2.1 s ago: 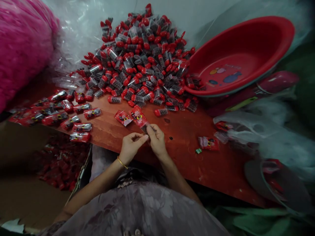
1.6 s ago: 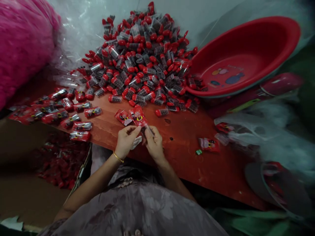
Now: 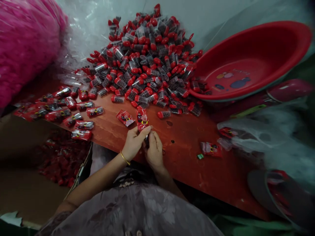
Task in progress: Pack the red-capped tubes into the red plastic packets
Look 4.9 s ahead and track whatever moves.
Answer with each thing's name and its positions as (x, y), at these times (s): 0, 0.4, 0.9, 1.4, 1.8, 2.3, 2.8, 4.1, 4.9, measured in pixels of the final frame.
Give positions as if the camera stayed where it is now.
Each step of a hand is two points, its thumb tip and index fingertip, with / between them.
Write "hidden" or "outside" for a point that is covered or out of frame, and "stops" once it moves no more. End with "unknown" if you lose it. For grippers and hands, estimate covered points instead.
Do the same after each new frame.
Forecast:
red-capped tube: (146, 136) (147, 133) (143, 133) (138, 131) (121, 123) hidden hidden hidden hidden
red plastic packet: (143, 120) (146, 119) (139, 122) (133, 123) (118, 120) (75, 106) stops
red-capped tube: (164, 114) (164, 114) (164, 114) (164, 114) (164, 114) (161, 116) (162, 120) (165, 124) (157, 143)
red plastic packet: hidden hidden hidden hidden hidden (127, 118) (127, 117) (141, 120) (149, 128)
left hand: (152, 127)/(152, 133) (145, 125)/(147, 137) (147, 122)/(149, 128) (141, 122)/(147, 125) (122, 116)/(129, 120) (130, 120)/(126, 114) (128, 118)/(128, 114) (143, 119)/(139, 122) (152, 132)/(150, 133)
right hand: (150, 133)/(145, 137) (153, 133)/(148, 140) (148, 133)/(143, 137) (141, 134)/(139, 132) (136, 127)/(137, 128) (159, 119)/(159, 113) (137, 121)/(137, 118) (164, 128)/(161, 128) (158, 145)/(158, 151)

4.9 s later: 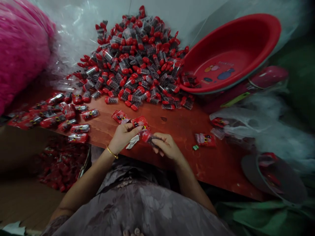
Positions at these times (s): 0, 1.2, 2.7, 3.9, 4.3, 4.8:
red-capped tube: (150, 138) (143, 131) (123, 123) hidden hidden hidden
red plastic packet: (141, 125) (136, 122) (121, 120) (79, 113) stops
left hand: (145, 128)/(143, 130) (142, 128)/(141, 130) (129, 122)/(132, 131) (122, 118)/(122, 113) (125, 117)/(125, 119) (124, 113)/(125, 116)
right hand: (152, 140)/(152, 146) (144, 131)/(143, 137) (127, 128)/(132, 134) (124, 118)/(126, 116) (128, 118)/(127, 123) (150, 113)/(143, 108)

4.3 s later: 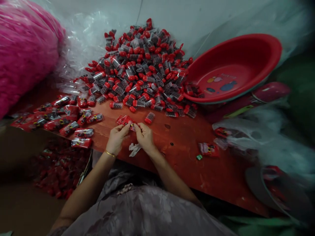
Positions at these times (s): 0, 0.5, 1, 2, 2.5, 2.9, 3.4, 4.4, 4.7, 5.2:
red-capped tube: (150, 118) (150, 119) (155, 143) (146, 137) (142, 132) (126, 122) hidden hidden hidden hidden
red plastic packet: (129, 123) (132, 124) (139, 128) (138, 129) (137, 126) (122, 120) hidden hidden hidden hidden
red-capped tube: hidden hidden hidden hidden hidden hidden (166, 119) (173, 119) (173, 119) (172, 116)
red plastic packet: hidden hidden hidden hidden hidden hidden (127, 122) (132, 120) (134, 123) (140, 125)
red-capped tube: hidden hidden hidden hidden hidden hidden (172, 121) (178, 124) stops
left hand: (132, 124)/(131, 125) (131, 120)/(131, 122) (139, 126)/(136, 128) (146, 135)/(141, 133) (144, 132)/(141, 133) (126, 123)/(126, 123) (129, 125)/(126, 119) (134, 122)/(133, 123) (135, 122)/(131, 124) (141, 121)/(138, 123)
right hand: (134, 125)/(132, 130) (154, 120)/(148, 114) (157, 147)/(154, 149) (147, 140)/(147, 145) (145, 134)/(144, 137) (145, 123)/(146, 124) (164, 121)/(168, 116) (137, 122)/(136, 129) (150, 126)/(147, 126) (170, 119)/(167, 115)

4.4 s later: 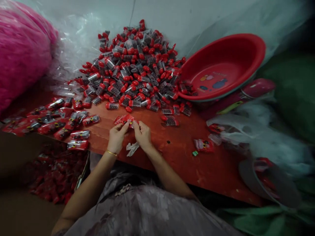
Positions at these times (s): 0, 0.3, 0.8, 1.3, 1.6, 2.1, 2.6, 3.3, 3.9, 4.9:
red-capped tube: (167, 119) (167, 119) (167, 115) (150, 144) (149, 143) (145, 137) (139, 135) hidden hidden hidden
red plastic packet: (128, 121) (130, 124) (136, 125) (140, 129) (140, 134) (137, 127) (132, 130) (83, 119) stops
red plastic packet: hidden hidden hidden hidden hidden hidden hidden (126, 123) (126, 122) (137, 115)
left hand: (130, 122)/(129, 123) (131, 122)/(127, 124) (137, 120)/(134, 123) (140, 125)/(137, 128) (139, 128)/(136, 131) (144, 134)/(139, 131) (141, 131)/(136, 131) (114, 118)/(112, 116) (124, 123)/(122, 118) (132, 118)/(130, 120)
right hand: (134, 122)/(133, 129) (146, 125)/(143, 125) (166, 117)/(163, 114) (150, 148)/(147, 148) (149, 145)/(147, 147) (144, 139)/(143, 141) (144, 136)/(144, 138) (158, 120)/(159, 117) (128, 123)/(130, 121) (142, 115)/(140, 122)

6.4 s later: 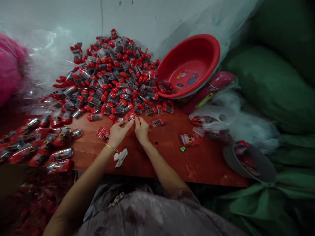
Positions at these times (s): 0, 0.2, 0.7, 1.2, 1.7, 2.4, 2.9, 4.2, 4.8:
red-capped tube: (158, 122) (158, 122) (163, 123) (148, 149) (145, 145) (134, 143) (123, 139) hidden hidden
red plastic packet: (131, 117) (131, 122) (134, 129) (134, 138) (133, 136) (127, 139) (119, 136) (77, 123) (77, 123)
left hand: (131, 120)/(130, 123) (133, 121)/(130, 123) (135, 125)/(131, 129) (134, 134)/(133, 136) (138, 142)/(135, 139) (134, 137)/(135, 140) (127, 138)/(129, 143) (125, 126)/(123, 119) (129, 125)/(128, 128)
right hand: (136, 117)/(133, 123) (136, 121)/(132, 127) (160, 122)/(165, 123) (150, 149)/(147, 148) (143, 144)/(142, 143) (138, 143)/(135, 142) (124, 144)/(131, 146) (127, 122)/(127, 130) (130, 124)/(130, 133)

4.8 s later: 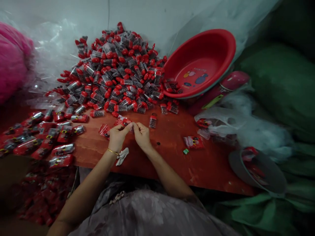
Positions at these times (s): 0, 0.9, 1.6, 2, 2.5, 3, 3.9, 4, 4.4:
red-capped tube: (153, 121) (146, 142) (142, 138) (133, 138) (134, 135) (128, 133) hidden hidden hidden
red plastic packet: (127, 123) (133, 131) (129, 130) (123, 129) (125, 127) (125, 129) hidden hidden hidden
red-capped tube: (164, 109) (164, 109) (164, 109) (164, 109) (164, 109) (164, 109) (144, 123) stops
left hand: (132, 124)/(130, 127) (131, 129)/(130, 132) (136, 135)/(133, 133) (133, 131)/(132, 132) (134, 129)/(137, 131) (134, 132)/(136, 136) (122, 127)/(122, 123) (121, 128)/(121, 124) (124, 123)/(122, 121)
right hand: (133, 123)/(133, 132) (145, 145)/(146, 144) (140, 140)/(140, 139) (135, 140)/(134, 139) (133, 140)/(134, 141) (129, 140)/(134, 142) (130, 126)/(132, 122) (126, 126)/(128, 124) (127, 124)/(127, 126)

